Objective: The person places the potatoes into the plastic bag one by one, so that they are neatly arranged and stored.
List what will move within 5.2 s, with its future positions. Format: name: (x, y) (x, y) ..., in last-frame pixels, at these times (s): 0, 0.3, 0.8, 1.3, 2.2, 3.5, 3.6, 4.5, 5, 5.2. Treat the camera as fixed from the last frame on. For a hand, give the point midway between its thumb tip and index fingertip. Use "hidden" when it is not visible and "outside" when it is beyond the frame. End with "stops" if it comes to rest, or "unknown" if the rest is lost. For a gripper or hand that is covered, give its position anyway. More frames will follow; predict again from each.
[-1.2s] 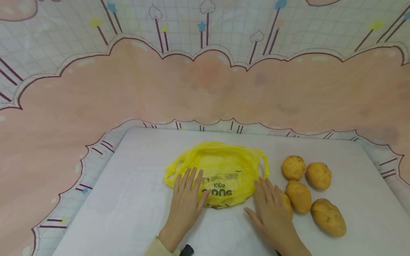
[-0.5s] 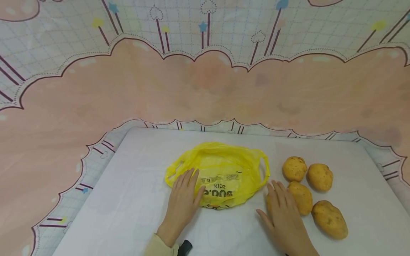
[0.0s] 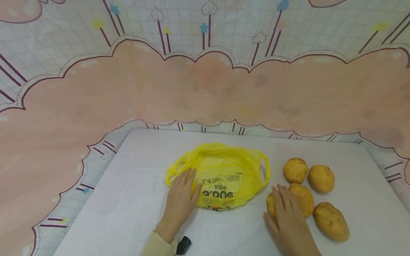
yellow potato: (278, 206) (278, 206) (278, 206) (278, 205) (276, 205) (262, 182) (260, 181) (248, 176) (241, 173) (236, 172)
left hand: (194, 176) (193, 174) (189, 171) (186, 168) stops
right hand: (263, 199) (264, 201) (264, 202) (264, 202) (265, 201) (251, 180) (250, 178) (237, 174) (230, 171) (225, 170)

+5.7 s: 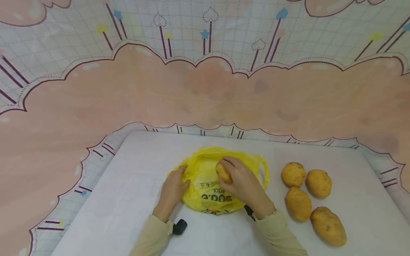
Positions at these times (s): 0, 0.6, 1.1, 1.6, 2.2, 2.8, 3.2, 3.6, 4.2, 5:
yellow potato: (226, 171) (218, 168) (213, 167) stops
right hand: (215, 171) (207, 168) (203, 166) (199, 164) (197, 165) (197, 165) (199, 164) (203, 165) (215, 171) (230, 175)

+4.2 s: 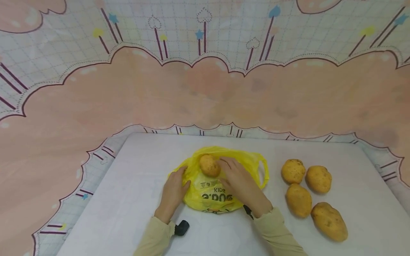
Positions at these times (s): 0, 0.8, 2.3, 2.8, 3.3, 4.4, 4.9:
right hand: (214, 170) (230, 174) (259, 179) (266, 182) (273, 185) (280, 193) (281, 197)

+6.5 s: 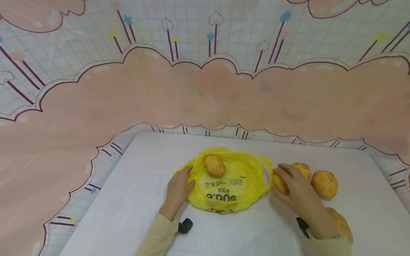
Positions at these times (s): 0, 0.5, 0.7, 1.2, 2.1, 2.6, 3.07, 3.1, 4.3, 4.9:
yellow potato: (285, 183) (278, 179) (275, 178) (266, 176) (252, 173) (244, 171) (239, 170) (239, 169) (234, 166) (233, 165)
right hand: (269, 180) (262, 176) (259, 175) (250, 174) (237, 172) (230, 171) (225, 169) (225, 169) (222, 167) (221, 165)

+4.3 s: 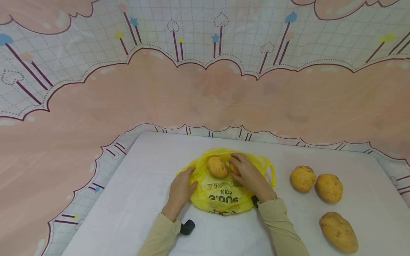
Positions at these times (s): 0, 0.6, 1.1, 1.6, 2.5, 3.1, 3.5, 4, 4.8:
right hand: (225, 168) (225, 166) (228, 167) (236, 168) (254, 169) (263, 167) (271, 167) (279, 167) (287, 170)

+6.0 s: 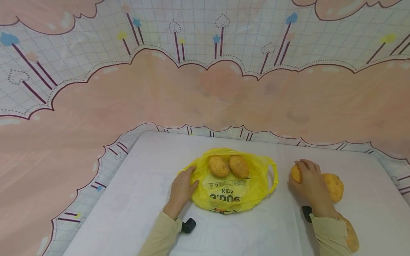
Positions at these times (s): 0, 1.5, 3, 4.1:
yellow potato: (303, 175) (287, 166) (257, 168) (235, 175)
right hand: (289, 171) (273, 164) (244, 167) (221, 174)

